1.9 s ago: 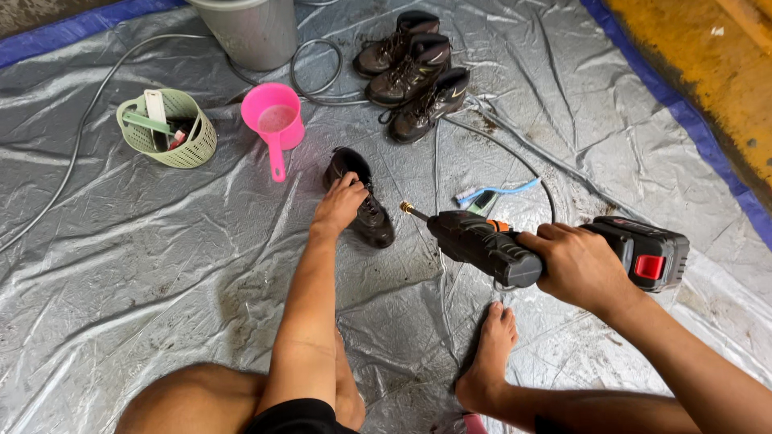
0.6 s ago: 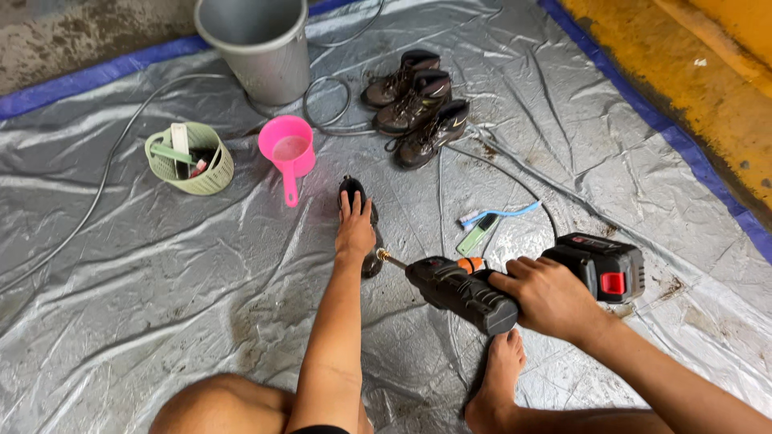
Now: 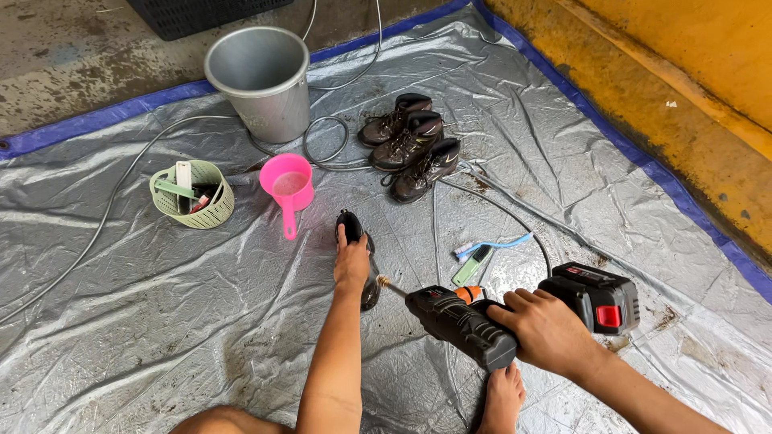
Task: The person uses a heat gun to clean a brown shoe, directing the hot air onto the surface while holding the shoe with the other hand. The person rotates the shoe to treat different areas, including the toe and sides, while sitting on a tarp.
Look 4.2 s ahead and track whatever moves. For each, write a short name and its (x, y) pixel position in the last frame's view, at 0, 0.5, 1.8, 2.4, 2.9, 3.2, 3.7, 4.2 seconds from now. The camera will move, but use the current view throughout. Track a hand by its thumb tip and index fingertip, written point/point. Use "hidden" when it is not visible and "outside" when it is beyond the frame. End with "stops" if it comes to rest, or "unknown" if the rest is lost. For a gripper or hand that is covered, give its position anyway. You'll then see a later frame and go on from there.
dark brown hiking boot: (361, 259) (370, 260) stops
black cordless pressure washer gun: (504, 318) (520, 319) (535, 307) (537, 304) (524, 325) (525, 324) (537, 308) (547, 299)
left hand: (367, 250)/(365, 236) (365, 263)/(381, 245) (375, 255)/(377, 238) stops
right hand: (495, 335)/(498, 322) (516, 339)/(505, 314) (549, 328)/(520, 302) (545, 324)/(524, 301) (537, 341)/(511, 322) (540, 342)/(515, 324) (552, 326)/(530, 309) (556, 316)/(534, 295)

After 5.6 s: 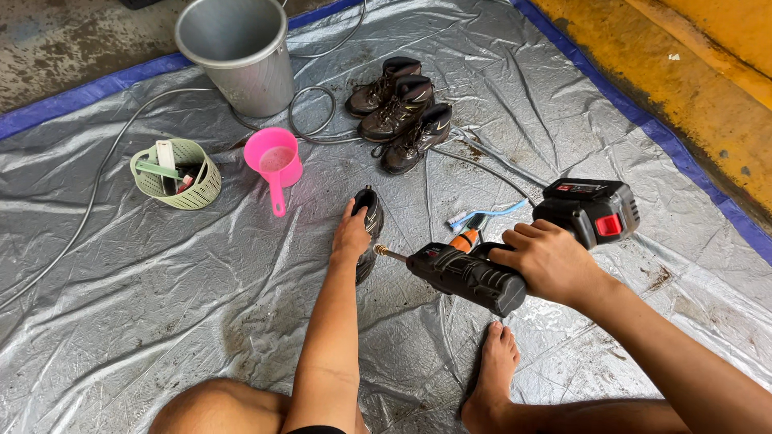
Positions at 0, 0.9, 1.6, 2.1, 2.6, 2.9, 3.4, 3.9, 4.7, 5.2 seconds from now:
dark brown hiking boot: (369, 230) (370, 232) (369, 231) (371, 232) (372, 231) (373, 230) (371, 203) (371, 203) (354, 212) (352, 210)
black cordless pressure washer gun: (507, 259) (503, 272) (523, 247) (515, 250) (515, 256) (524, 256) (543, 259) (535, 263) (529, 247) (534, 250)
left hand: (365, 234)/(364, 210) (368, 234)/(366, 208) (372, 228)/(369, 210) (368, 226)/(369, 210) (372, 225)/(369, 209) (367, 224)/(372, 219) (378, 235)/(379, 221) (388, 228)/(379, 224) (349, 234)/(320, 223) (348, 228)/(304, 226)
right hand: (502, 261)/(501, 262) (503, 277)/(501, 276) (524, 260)/(514, 249) (518, 264)/(505, 251) (523, 273)/(502, 256) (526, 273)/(507, 254) (555, 280)/(524, 252) (549, 285)/(520, 262) (534, 265)/(516, 246) (546, 273)/(519, 241)

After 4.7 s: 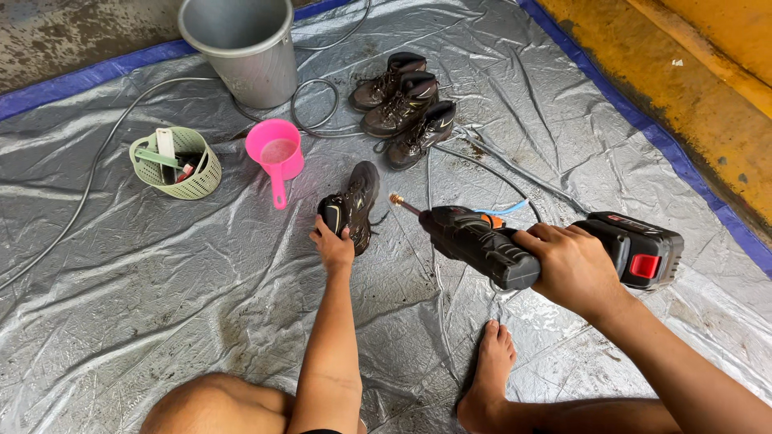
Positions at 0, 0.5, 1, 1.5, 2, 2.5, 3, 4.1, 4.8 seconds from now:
black cordless pressure washer gun: (528, 247) (533, 251) (537, 255) (512, 262) (500, 269) (492, 273) (497, 270) stops
left hand: (348, 229)/(318, 217) (346, 223)/(302, 219) (352, 223)/(329, 225) (363, 237)/(365, 233) (366, 265)/(367, 247) stops
right hand: (533, 266)/(516, 246) (544, 274)/(519, 241) (554, 281)/(523, 244) (524, 279)/(501, 264) (508, 282)/(491, 272) (498, 282)/(483, 275) (501, 278)/(492, 275) stops

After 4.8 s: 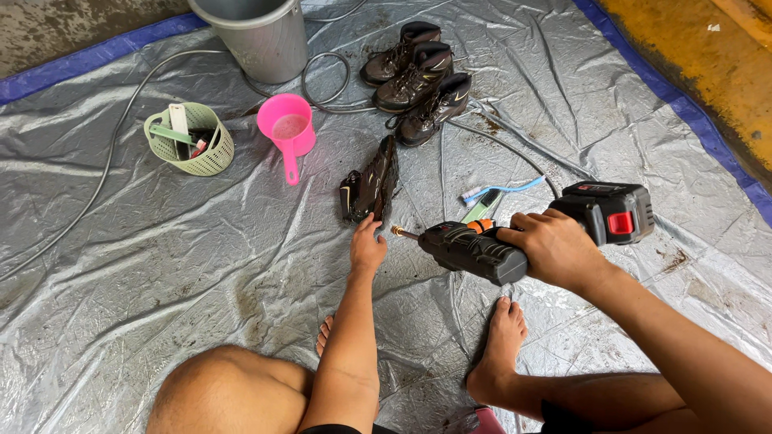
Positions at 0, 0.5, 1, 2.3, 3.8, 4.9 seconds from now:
dark brown hiking boot: (373, 186) (372, 185) (372, 187) (363, 170) (370, 167) (350, 156)
black cordless pressure washer gun: (511, 240) (514, 238) (519, 230) (540, 226) (526, 235) (468, 270)
left hand: (380, 239)/(381, 224) (380, 237)/(380, 223) (378, 203)/(370, 227) (356, 174)/(346, 151) (364, 180)/(357, 153) (354, 179)/(343, 151)
right hand: (518, 253)/(504, 244) (520, 251)/(505, 241) (525, 245)/(507, 231) (539, 241)/(530, 226) (503, 245)/(508, 238) (447, 274)/(452, 276)

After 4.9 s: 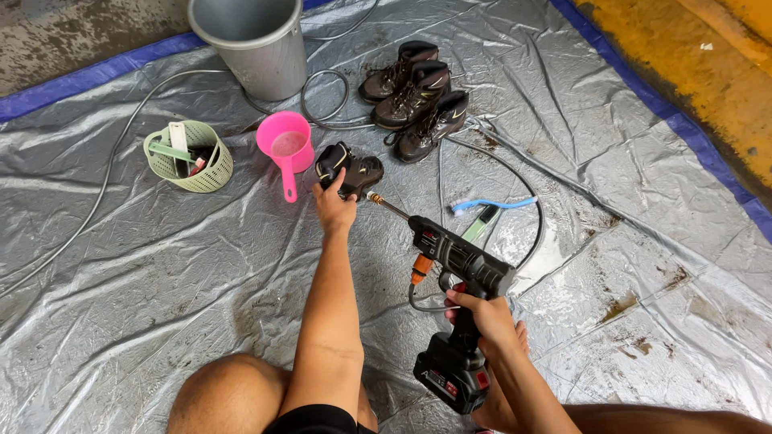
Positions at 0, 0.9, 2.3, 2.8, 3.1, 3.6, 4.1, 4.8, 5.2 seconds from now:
black cordless pressure washer gun: (468, 289) (478, 289) (489, 245) (508, 239) (502, 239) (512, 243) (512, 241) (520, 244) (521, 246)
left hand: (354, 196)/(343, 167) (361, 207)/(352, 177) (356, 212)/(351, 181) (353, 215)/(351, 185) (355, 217)/(352, 186) (352, 218)/(348, 185) (353, 218)/(348, 187) (350, 219)/(343, 186) (350, 215)/(342, 182)
right hand: (447, 294)/(452, 296) (454, 298)/(457, 300) (465, 250)/(473, 254) (484, 242)/(492, 245) (476, 243)/(484, 247) (489, 251)/(496, 253) (486, 248)/(493, 252) (494, 250)/(502, 253) (495, 251)/(501, 253)

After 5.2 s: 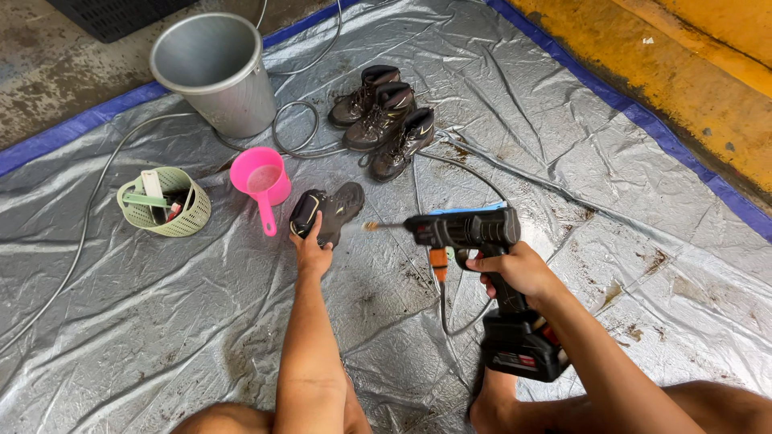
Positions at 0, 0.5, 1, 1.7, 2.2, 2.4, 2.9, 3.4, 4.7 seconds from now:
black cordless pressure washer gun: (493, 257) (495, 248) (494, 242) (490, 247) (488, 249) (482, 249) (491, 248) (495, 251) (477, 268)
left hand: (331, 243)/(319, 213) (330, 245)/(317, 214) (329, 241)/(316, 210) (328, 244)/(316, 213) (331, 247)/(318, 216) (332, 245)/(319, 214) (346, 230)/(322, 209) (338, 230)/(313, 219) (339, 238)/(315, 216)
right hand: (469, 264)/(476, 266) (472, 255)/(480, 259) (470, 248)/(478, 253) (466, 254)/(473, 259) (464, 254)/(473, 257) (459, 253)/(466, 258) (468, 257)/(476, 259) (475, 264)/(483, 265) (462, 287)/(469, 287)

